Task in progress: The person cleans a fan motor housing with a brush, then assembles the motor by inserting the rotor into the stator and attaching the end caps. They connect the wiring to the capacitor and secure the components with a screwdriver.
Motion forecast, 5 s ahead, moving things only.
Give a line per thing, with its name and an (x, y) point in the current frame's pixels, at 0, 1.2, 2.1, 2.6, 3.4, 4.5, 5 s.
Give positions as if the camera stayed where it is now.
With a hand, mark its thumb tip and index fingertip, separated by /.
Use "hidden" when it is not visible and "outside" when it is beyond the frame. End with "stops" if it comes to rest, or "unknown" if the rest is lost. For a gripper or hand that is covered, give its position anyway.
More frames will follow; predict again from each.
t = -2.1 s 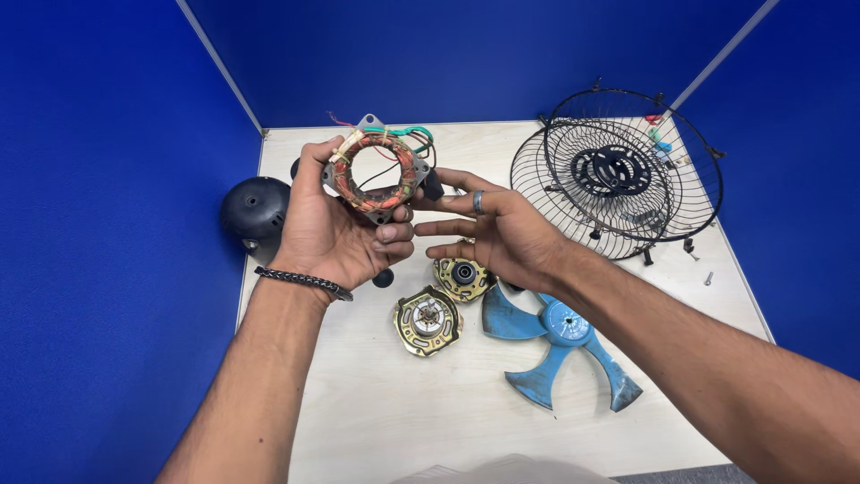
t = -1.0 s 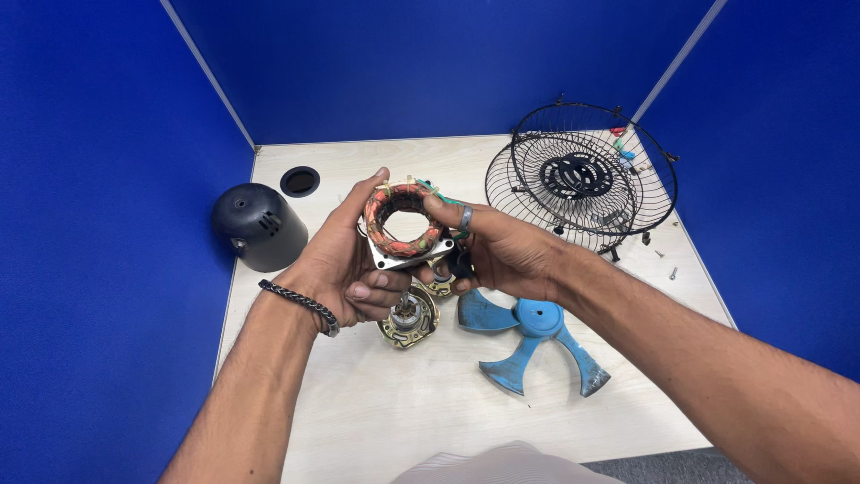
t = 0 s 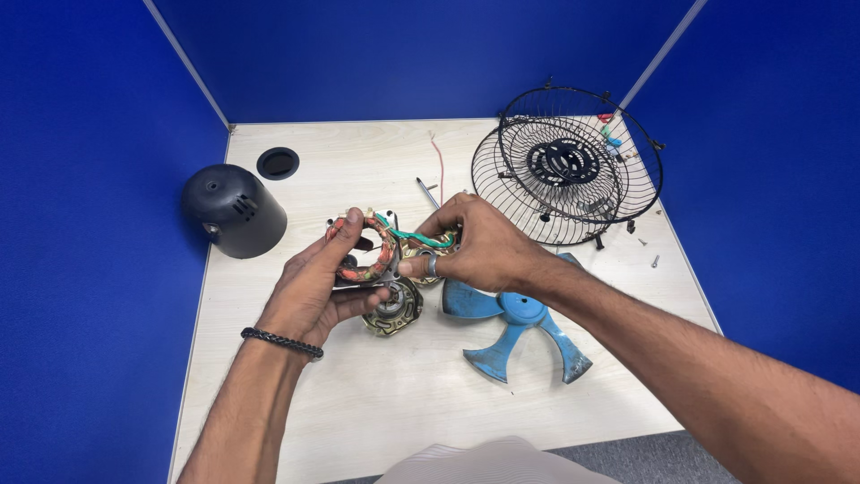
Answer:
copper-wound motor stator with wires: (363, 250) (383, 279) (384, 304) stops
left hand: (353, 212)/(376, 245) (359, 241)/(371, 293) (346, 337)/(351, 307) (353, 334)/(348, 296) (402, 326)/(355, 289) (375, 337)/(358, 283) (385, 344)/(356, 279)
right hand: (401, 280)/(431, 252) (409, 323)/(400, 244) (417, 332)/(386, 271) (414, 329)/(390, 267) (411, 326)/(391, 265) (407, 329)/(400, 270) (408, 331)/(404, 273)

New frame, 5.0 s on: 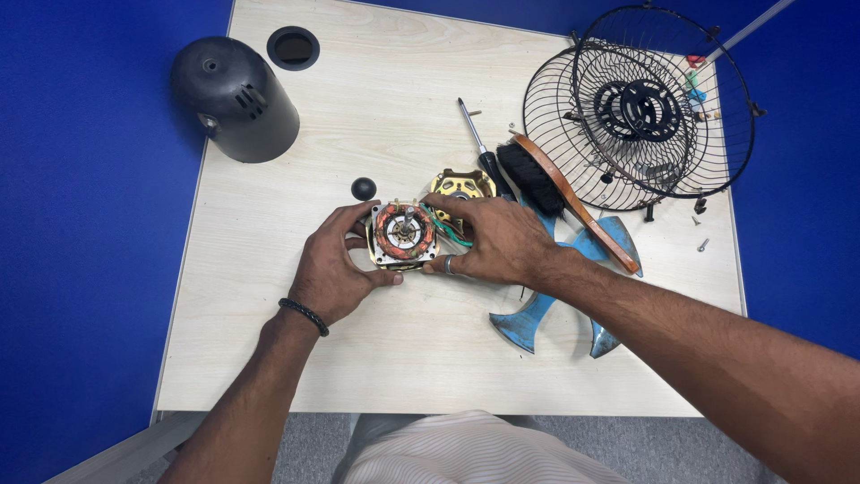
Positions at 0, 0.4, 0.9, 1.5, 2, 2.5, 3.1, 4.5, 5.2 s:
copper-wound motor stator with wires: (403, 233) (403, 233) (406, 235) (397, 229) (398, 230) (398, 233) (391, 225) (378, 214) (376, 214)
rotor and shaft in brass end cap: (403, 238) (403, 238) (406, 238) (396, 227) (398, 226) (399, 228) (391, 222) (378, 214) (381, 215)
small black capacitor: hidden hidden hidden (501, 259) (464, 276) (464, 296) (464, 296) hidden hidden
left hand: (403, 283)/(377, 204) (404, 282)/(382, 207) (412, 292)/(392, 194) (416, 268)/(388, 206) (417, 271)/(389, 207) (411, 278)/(391, 211) (401, 265)/(379, 195) (392, 253)/(370, 185) (394, 263)/(364, 185)
right hand: (433, 275)/(434, 205) (432, 277)/(431, 206) (448, 279)/(435, 186) (496, 258)/(477, 224) (444, 235)/(457, 245) (511, 260)/(487, 240) (464, 256)/(473, 233) (421, 251)/(421, 178) (420, 248)/(421, 168)

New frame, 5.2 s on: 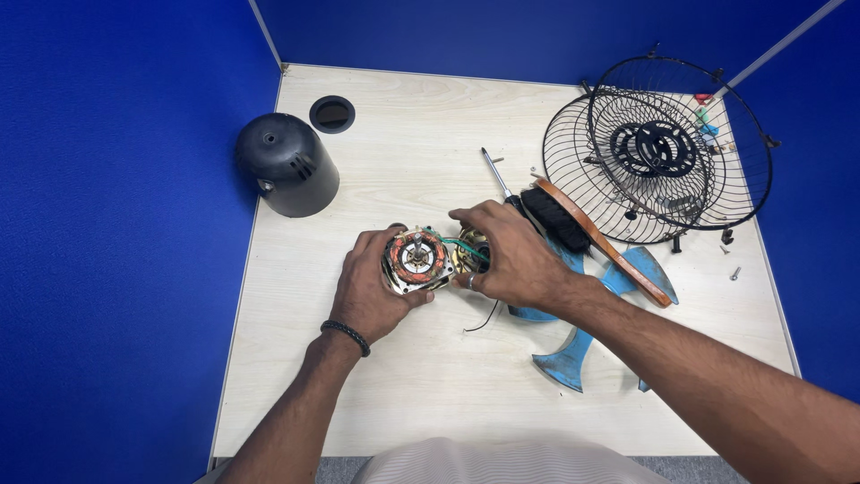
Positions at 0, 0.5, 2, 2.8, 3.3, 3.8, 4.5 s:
copper-wound motor stator with wires: (417, 258) (421, 256) (417, 257) (411, 251) (409, 249) (410, 240) (416, 225)
rotor and shaft in brass end cap: (418, 259) (422, 259) (419, 261) (412, 253) (409, 250) (410, 242) (417, 228)
small black capacitor: hidden (501, 277) (517, 279) (495, 224) (481, 191) (490, 205) hidden
left hand: (434, 303)/(405, 233) (436, 300)/(403, 247) (395, 273)/(383, 230) (426, 294)/(420, 230) (418, 292)/(422, 223) (408, 277)/(418, 208) (451, 259)/(387, 201)
right hand: (457, 288)/(455, 215) (499, 292)/(507, 259) (504, 293)/(495, 261) (517, 227)/(502, 207) (514, 216)/(489, 205) (512, 244)/(474, 218) (438, 261)/(427, 198)

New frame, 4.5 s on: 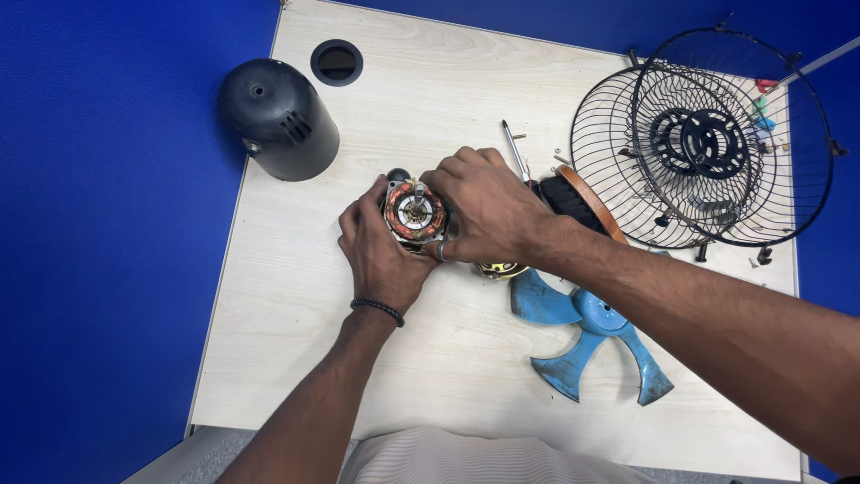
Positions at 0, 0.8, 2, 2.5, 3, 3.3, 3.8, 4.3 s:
copper-wound motor stator with wires: (415, 212) (418, 207) (418, 204) (418, 208) (420, 211) (401, 208) (419, 208) (402, 198)
rotor and shaft in brass end cap: (415, 215) (419, 210) (418, 206) (418, 210) (420, 213) (403, 209) (429, 216) (403, 199)
small black capacitor: hidden hidden hidden hidden (494, 203) (490, 223) (495, 192) (500, 159)
left hand: (451, 253)/(384, 181) (420, 252)/(380, 164) (427, 249)/(405, 176) (419, 254)/(409, 182) (426, 257)/(413, 178) (417, 262)/(412, 187) (424, 262)/(431, 181) (419, 249)/(399, 178)
right hand: (436, 256)/(430, 182) (433, 249)/(428, 172) (450, 234)/(416, 165) (446, 246)/(421, 176) (483, 236)/(482, 208) (481, 221)/(469, 213) (483, 226)/(485, 213) (498, 173)/(493, 152)

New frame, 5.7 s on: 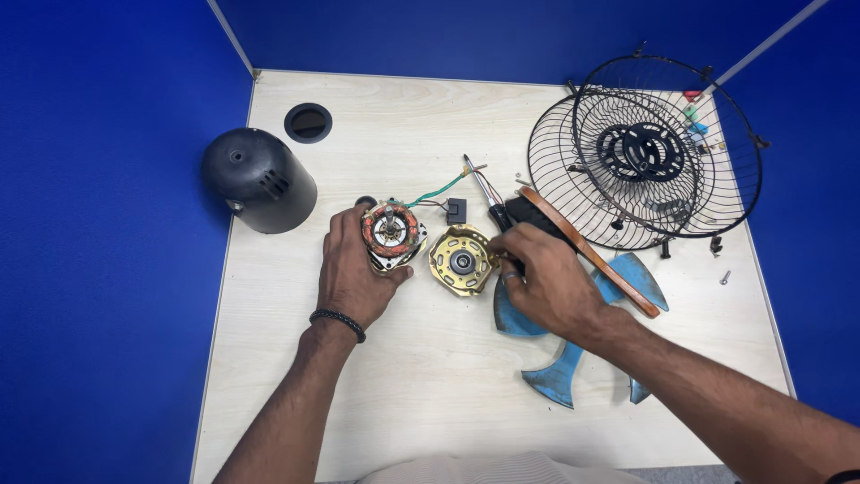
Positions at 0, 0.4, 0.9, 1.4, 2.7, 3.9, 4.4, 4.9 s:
copper-wound motor stator with wires: (390, 231) (401, 243) (395, 242) (385, 244) (331, 282) stops
rotor and shaft in brass end cap: (390, 233) (403, 249) (399, 249) (389, 252) (316, 307) stops
brass slotted motor end cap: (461, 261) (461, 261) (461, 261) (461, 261) (433, 236) (409, 207) (383, 214) (365, 210)
left hand: (411, 277)/(368, 203) (417, 279)/(366, 210) (414, 260)/(350, 228) (413, 270)/(344, 228) (429, 303)/(356, 193) (394, 287)/(329, 193) (395, 281)/(335, 195) (388, 261)/(324, 195)
right hand: (507, 267)/(494, 247) (563, 285)/(556, 266) (589, 284)/(601, 252) (507, 307)/(512, 264) (480, 222)/(423, 220) (451, 214)/(430, 226) (421, 212)/(408, 222) (400, 203)/(384, 208)

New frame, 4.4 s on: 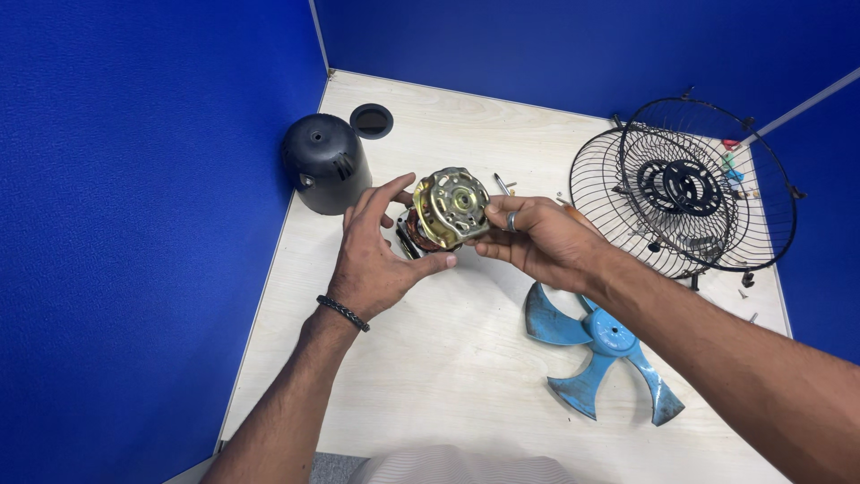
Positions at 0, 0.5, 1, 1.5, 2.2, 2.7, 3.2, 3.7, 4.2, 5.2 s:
copper-wound motor stator with wires: (421, 234) (421, 234) (421, 234) (421, 234) (421, 234) (421, 234) (428, 236) (435, 237) (433, 241) (438, 228)
brass slotted motor end cap: (451, 206) (436, 199) (437, 202) (438, 200) (440, 198) (444, 173) (438, 198) (441, 204) (440, 208) (439, 218)
left hand: (455, 268)/(413, 182) (451, 248)/(401, 181) (449, 251)/(403, 186) (429, 245)/(394, 186) (404, 215)/(404, 178) (415, 193)/(424, 190) (418, 231)/(439, 224) (425, 231)/(440, 234) (419, 243)/(436, 242) (459, 253)/(426, 198)
right hand: (488, 208)/(472, 217) (472, 196)/(453, 201) (472, 199)/(456, 201) (476, 199)/(464, 193) (490, 197)/(465, 198) (470, 163)/(461, 131) (464, 192)/(461, 168) (463, 191)/(453, 175) (461, 194)/(453, 179) (487, 203)/(473, 194)

